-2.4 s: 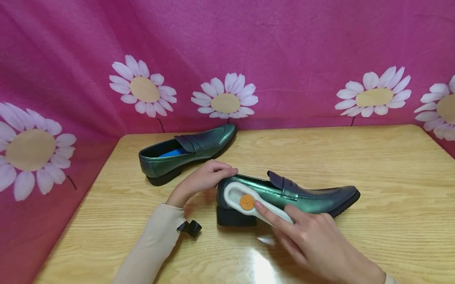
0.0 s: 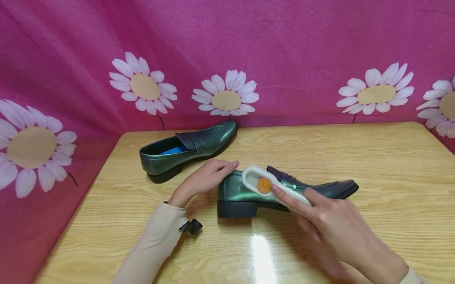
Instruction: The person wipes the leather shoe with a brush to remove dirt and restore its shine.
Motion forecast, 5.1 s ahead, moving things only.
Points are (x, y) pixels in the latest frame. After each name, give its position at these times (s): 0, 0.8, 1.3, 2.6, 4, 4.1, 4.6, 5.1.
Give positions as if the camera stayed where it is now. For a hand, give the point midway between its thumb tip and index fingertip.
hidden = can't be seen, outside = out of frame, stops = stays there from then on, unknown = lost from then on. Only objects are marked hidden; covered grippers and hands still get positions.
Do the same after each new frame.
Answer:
white shoe brush with orange button: (275, 190) (272, 196) (277, 189) (276, 194) (288, 186) (290, 184) (283, 208) (294, 190)
right hand: (280, 206) (278, 207) (283, 196) (283, 207) (294, 194) (296, 191) (293, 213) (301, 198)

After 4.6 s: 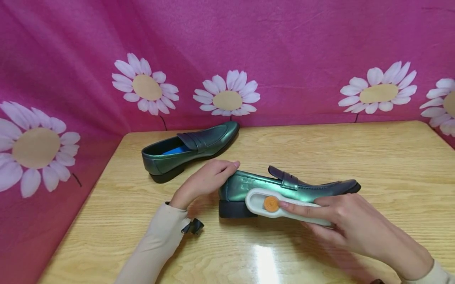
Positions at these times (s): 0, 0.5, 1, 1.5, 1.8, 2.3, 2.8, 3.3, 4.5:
white shoe brush with orange button: (284, 207) (296, 190) (298, 193) (303, 189) (301, 189) (299, 188) (307, 199) (315, 205) (322, 215)
left hand: (237, 171) (238, 171) (237, 172) (240, 172) (248, 175) (252, 176) stops
right hand: (295, 213) (302, 198) (305, 202) (312, 196) (309, 195) (308, 196) (313, 209) (320, 216) (325, 222)

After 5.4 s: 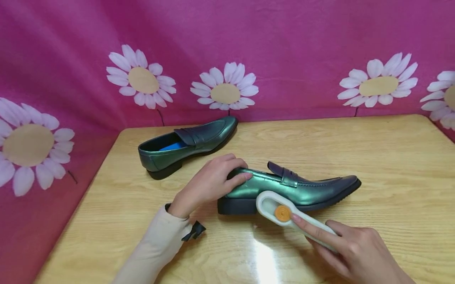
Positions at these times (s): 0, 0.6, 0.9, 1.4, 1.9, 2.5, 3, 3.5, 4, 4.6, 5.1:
green leather loafer: (284, 189) (283, 189) (284, 187) (283, 188) (283, 188) (285, 185) (284, 185) (284, 189) (281, 186) (269, 194) (273, 199)
white shoe brush with orange button: (295, 220) (318, 204) (309, 216) (322, 212) (321, 211) (318, 223) (338, 198) (344, 202) (342, 203) (312, 219) (325, 216)
left hand: (252, 173) (251, 172) (252, 173) (251, 172) (250, 170) (250, 162) (251, 162) (252, 165) (247, 164) (240, 183) (253, 185)
right hand: (304, 225) (320, 215) (319, 223) (328, 215) (330, 216) (326, 223) (336, 210) (342, 214) (338, 214) (315, 227) (324, 227)

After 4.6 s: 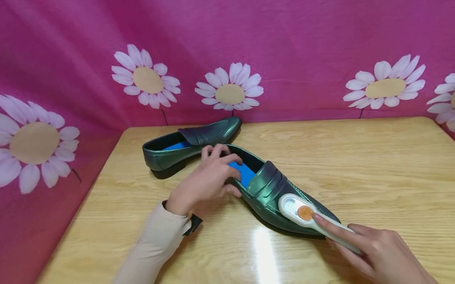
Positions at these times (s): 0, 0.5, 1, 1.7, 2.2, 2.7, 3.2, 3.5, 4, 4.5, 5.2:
green leather loafer: (274, 196) (278, 201) (268, 188) (269, 191) (268, 189) (268, 188) (269, 193) (262, 192) (263, 190) (264, 191) (260, 195)
white shoe brush with orange button: (317, 222) (331, 218) (345, 206) (332, 212) (336, 210) (330, 221) (337, 217) (333, 219) (352, 202) (364, 206) (350, 210)
left hand: (244, 184) (258, 186) (253, 171) (254, 178) (254, 173) (253, 171) (252, 172) (243, 168) (240, 165) (240, 166) (239, 173)
right hand: (320, 230) (330, 230) (344, 215) (330, 220) (334, 219) (333, 229) (339, 224) (335, 226) (351, 206) (359, 210) (354, 216)

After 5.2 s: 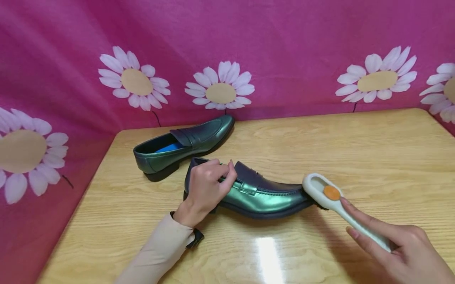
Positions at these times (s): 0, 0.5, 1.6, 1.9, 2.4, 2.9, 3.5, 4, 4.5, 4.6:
green leather loafer: (252, 195) (253, 188) (252, 182) (254, 184) (269, 190) (272, 200) stops
white shoe brush with orange button: (342, 207) (341, 200) (336, 207) (304, 226) (318, 216) (362, 199) (358, 203) (350, 202) (341, 197) (338, 198)
left hand: (230, 174) (234, 166) (234, 161) (236, 163) (254, 180) (235, 177) (221, 171) (221, 174) (224, 178) (224, 178)
right hand: (345, 213) (343, 203) (334, 213) (311, 229) (320, 218) (361, 198) (357, 206) (349, 206) (343, 203) (341, 203)

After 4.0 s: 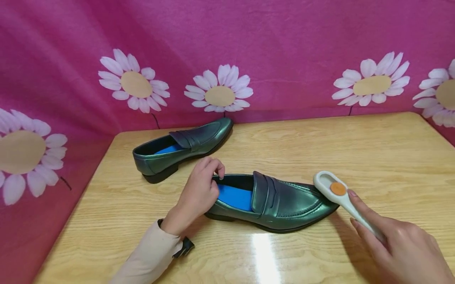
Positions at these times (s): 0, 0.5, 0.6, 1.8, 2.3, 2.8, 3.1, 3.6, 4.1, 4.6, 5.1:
white shoe brush with orange button: (347, 203) (338, 198) (335, 199) (322, 204) (325, 204) (319, 223) (344, 203) (336, 209) (325, 218) (328, 217) (335, 208)
left hand: (220, 175) (223, 179) (224, 179) (226, 181) stops
right hand: (345, 207) (340, 204) (338, 204) (326, 207) (329, 207) (325, 223) (342, 209) (335, 211) (330, 220) (330, 219) (332, 212)

